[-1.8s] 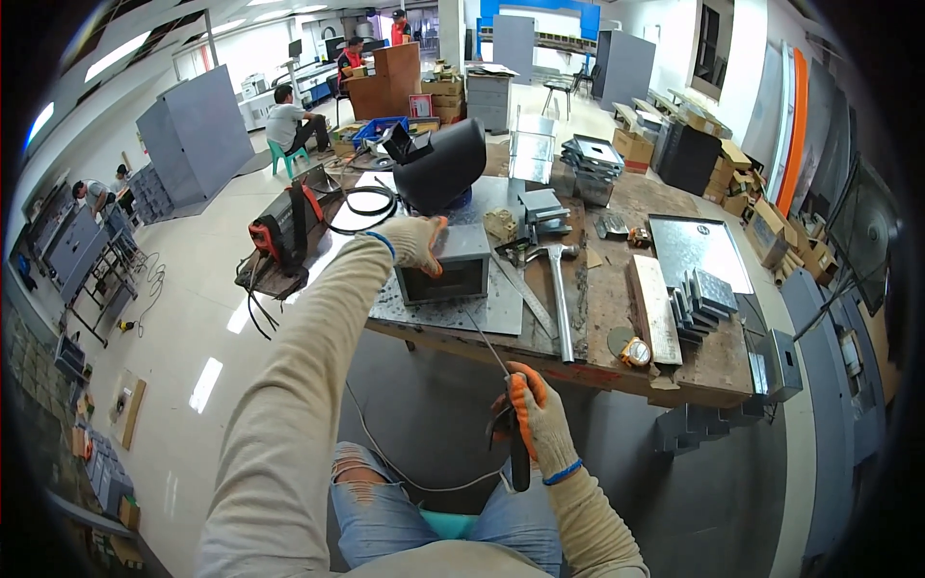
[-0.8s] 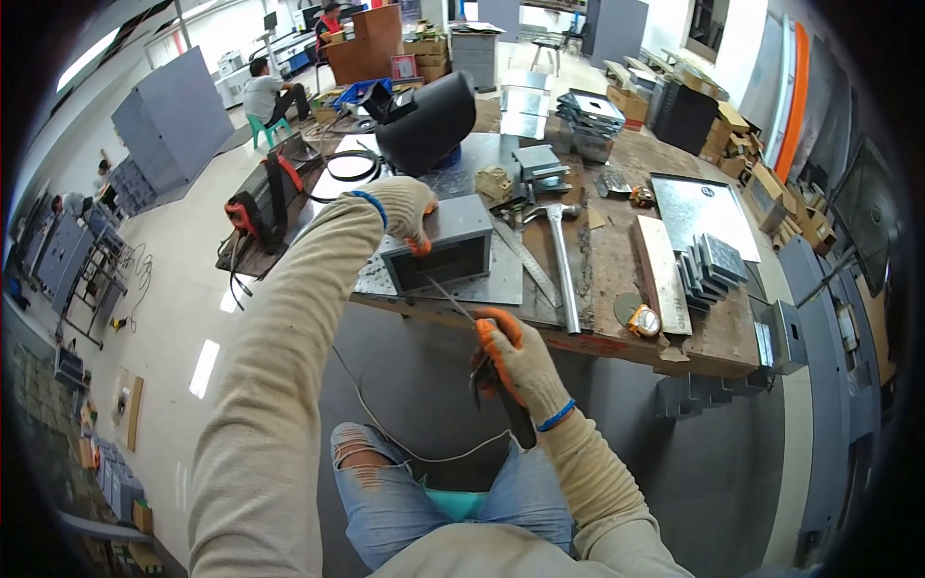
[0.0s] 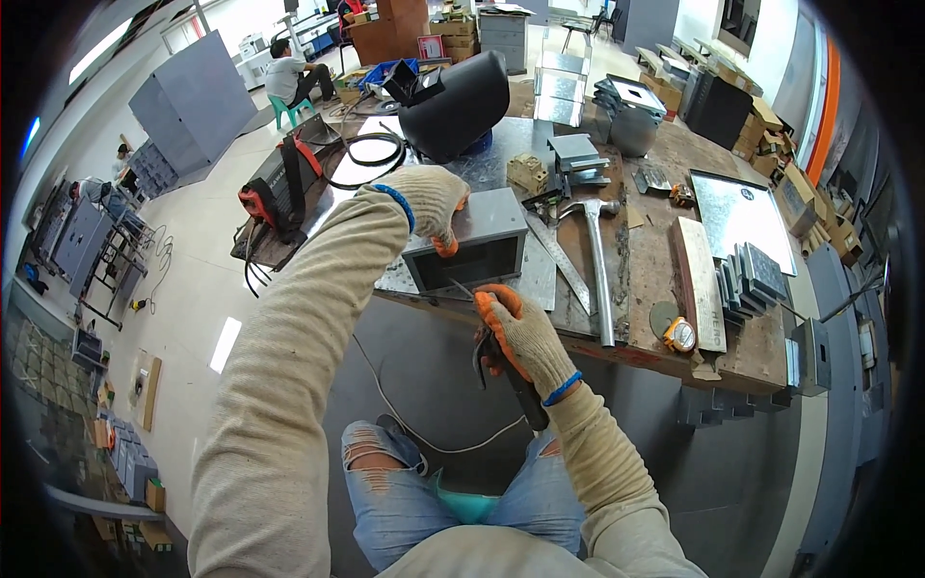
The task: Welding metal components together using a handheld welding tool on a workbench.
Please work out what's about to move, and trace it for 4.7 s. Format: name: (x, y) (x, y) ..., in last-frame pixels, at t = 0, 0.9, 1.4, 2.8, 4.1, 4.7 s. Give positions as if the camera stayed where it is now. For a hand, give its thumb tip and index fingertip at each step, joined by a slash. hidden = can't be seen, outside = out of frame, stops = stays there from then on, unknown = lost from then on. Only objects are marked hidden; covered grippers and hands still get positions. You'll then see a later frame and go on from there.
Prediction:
black welding electrode holder with rod: (513, 364) (511, 366) (509, 362) (513, 368) (534, 343) (540, 360)
left hand: (440, 253)/(453, 204) (442, 250)/(452, 208) (445, 255)/(452, 210) (443, 241)/(446, 222) (460, 250)/(448, 222) (456, 231)/(451, 209)
right hand: (488, 303)/(475, 297) (484, 308)/(476, 304) (482, 299)/(474, 295) (488, 328)/(483, 316) (508, 291)/(510, 281) (515, 311)/(517, 313)

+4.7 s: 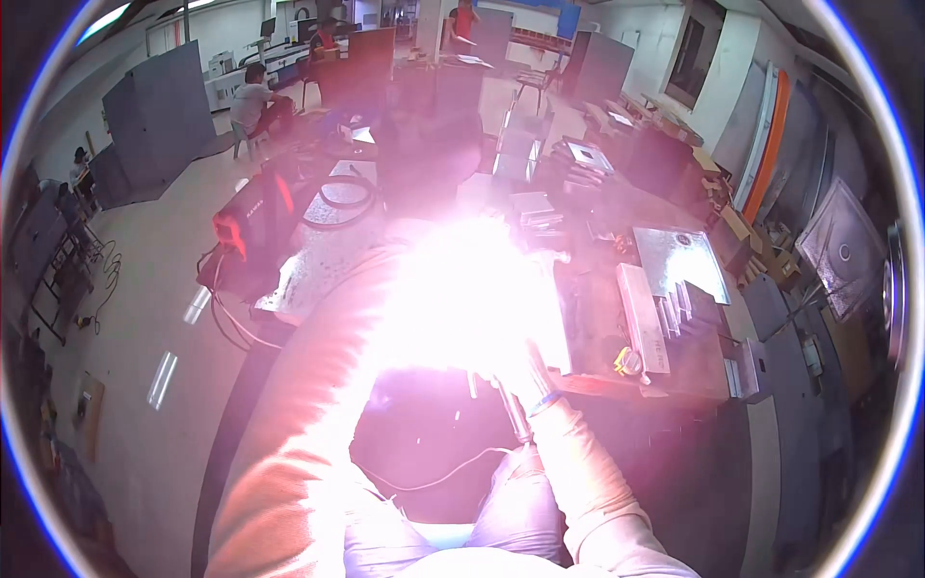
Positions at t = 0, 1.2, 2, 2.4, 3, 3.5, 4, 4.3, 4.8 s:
black welding electrode holder with rod: (506, 390) (496, 374) (492, 366) (502, 354) (495, 387) (496, 381) (497, 375) stops
left hand: (427, 276)/(421, 256) (428, 296)/(417, 258) (435, 294)/(422, 265) (430, 294)/(420, 269) (428, 291)/(418, 264) (452, 266)/(428, 242) (428, 293)/(420, 274) stops
right hand: (482, 348)/(483, 350) (474, 326)/(475, 326) (460, 333)/(470, 325) (504, 290)/(490, 303) (452, 348)/(469, 342) (477, 345)/(484, 333) (466, 344)/(471, 327) (472, 329)/(477, 319) (468, 327)/(470, 328)

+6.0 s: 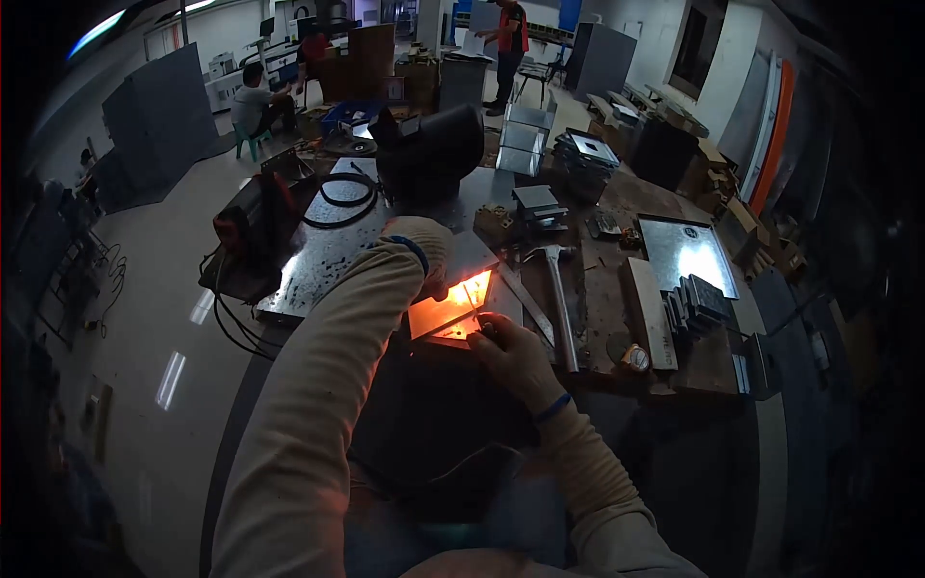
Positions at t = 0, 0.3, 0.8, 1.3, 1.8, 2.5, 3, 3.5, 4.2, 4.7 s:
open grey metal box: (452, 286) (451, 288) (449, 287) (445, 287) (431, 279) (408, 262) (445, 295) (437, 281) stops
black welding electrode holder with rod: (504, 373) (513, 380) (508, 405) (525, 503) (538, 520) (532, 515) (531, 513) (516, 476) (485, 397) (475, 387)
left hand: (434, 295)/(423, 260) (432, 295)/(422, 257) (434, 295)/(422, 266) (434, 290)/(415, 262) (423, 254)/(404, 237) (440, 301)/(430, 316) (464, 289)/(457, 227) (446, 288)/(434, 236) (432, 292)/(415, 256) (430, 292)/(420, 254)
right hand: (476, 339)/(481, 325) (482, 346)/(490, 329) (479, 371)/(482, 348) (515, 500)/(526, 465) (534, 520)/(552, 485) (527, 518)/(542, 478) (533, 507)/(540, 468) (504, 452)/(502, 416) (457, 339)/(447, 331) (437, 328)/(431, 325)

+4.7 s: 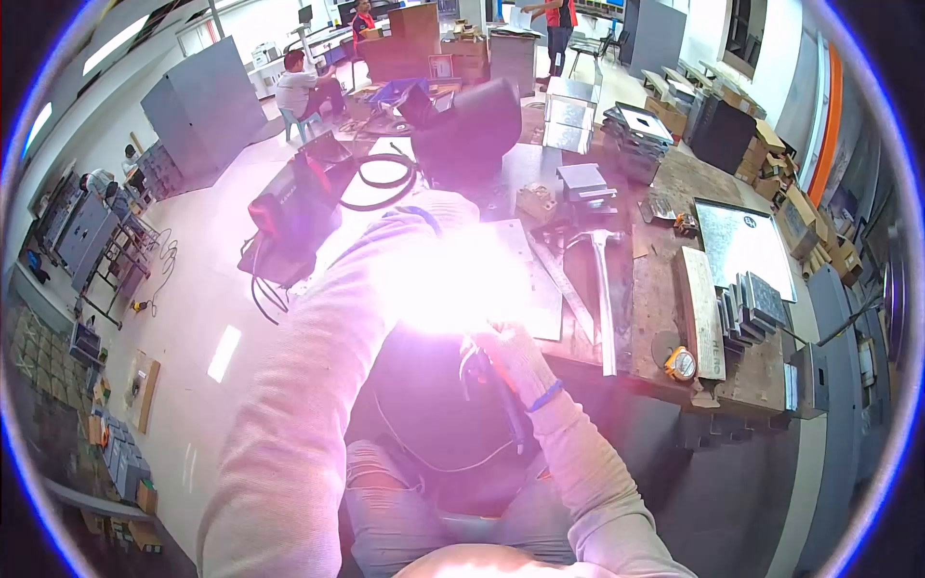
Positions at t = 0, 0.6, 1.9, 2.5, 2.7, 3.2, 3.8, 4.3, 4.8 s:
black welding electrode holder with rod: (504, 383) (496, 377) (477, 390) (498, 375) (495, 374) (504, 386) (504, 384) (500, 378) (496, 371)
left hand: (460, 280)/(452, 239) (461, 278)/(454, 239) (450, 274)/(444, 239) (462, 277)/(453, 239) (461, 276)/(451, 238) (482, 266)/(451, 227) (466, 257)/(457, 235) (457, 280)/(453, 246) (455, 270)/(452, 247)
right hand: (467, 319)/(463, 314) (454, 324)/(459, 326) (454, 352)/(454, 338) (463, 333)/(465, 325) (457, 331)/(458, 320) (461, 338)/(465, 337) (463, 340)/(476, 335) (463, 331)/(461, 329) (461, 334)/(457, 329)

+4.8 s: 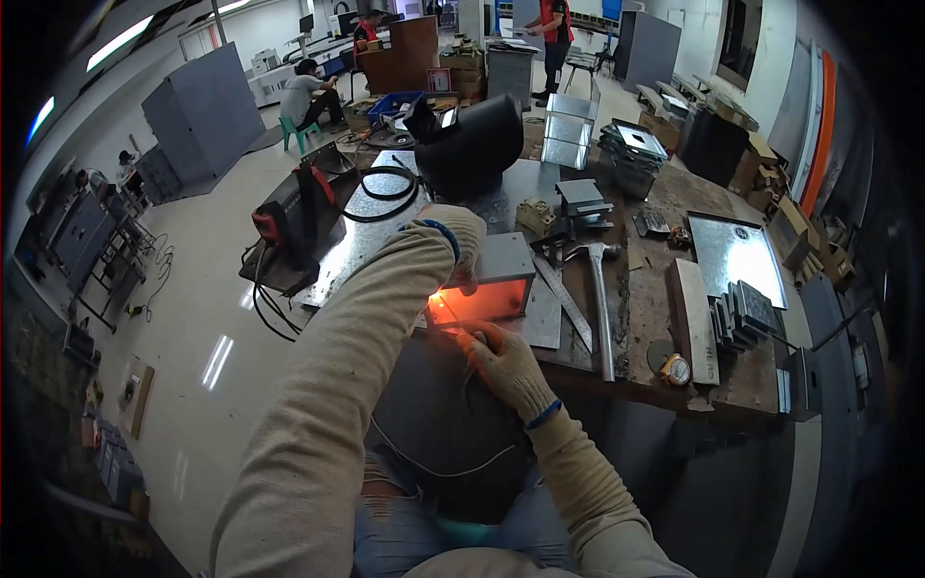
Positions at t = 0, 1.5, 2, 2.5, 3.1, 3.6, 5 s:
black welding electrode holder with rod: (499, 379) (531, 491) (537, 500) (535, 397) (527, 365) hidden (527, 378)
left hand: (460, 281)/(456, 259) (460, 280)/(463, 264) (461, 291)/(452, 267) (474, 288)/(443, 258) (470, 289)/(445, 251) (488, 251)/(472, 241) (470, 268)/(458, 249)
right hand: (465, 343)/(461, 338) (509, 465)/(513, 437) (526, 498)/(530, 463) (520, 372)/(526, 353) (509, 337)/(516, 321) (507, 335)/(512, 322) (509, 338)/(500, 334)

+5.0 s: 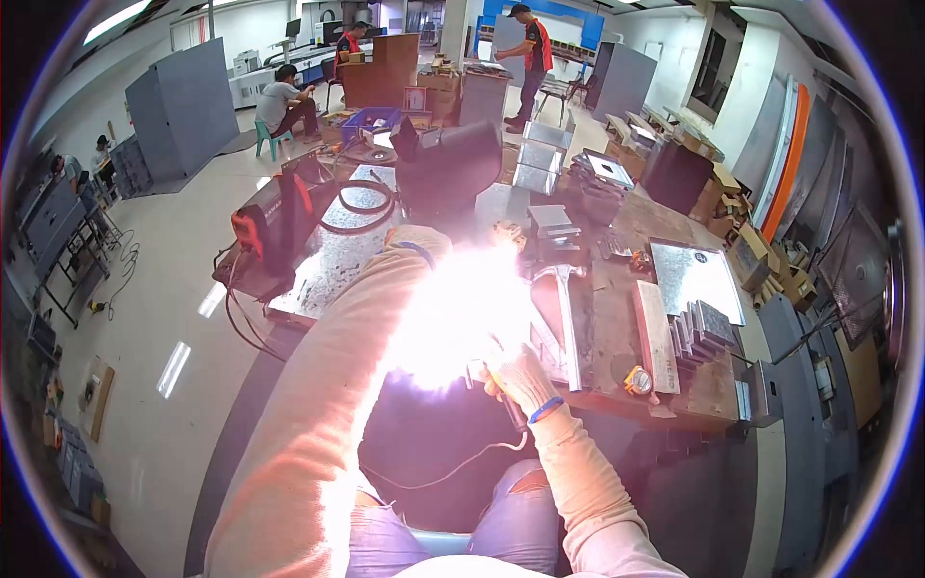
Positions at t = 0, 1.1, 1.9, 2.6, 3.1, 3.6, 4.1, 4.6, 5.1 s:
open grey metal box: hidden (450, 294) (437, 289) (404, 307) (426, 307) stops
black welding electrode holder with rod: (504, 387) (493, 452) (475, 504) (472, 498) (493, 486) (618, 327) (623, 344) (628, 354) hidden
left hand: (448, 284)/(435, 266) (440, 301)/(421, 264) (426, 301)/(412, 273) (410, 266)/(406, 265) (451, 310)/(455, 284) (399, 482)/(392, 466) (418, 486)/(411, 475) (413, 481)/(407, 477) (413, 472)/(405, 470)
right hand: (488, 350)/(477, 346) (480, 447)/(486, 417) (478, 519)/(480, 497) (475, 514)/(480, 503) (492, 503)/(499, 488) (613, 299)/(634, 303) (614, 312)/(640, 317) (605, 178)/(616, 158) (608, 173)/(613, 169)

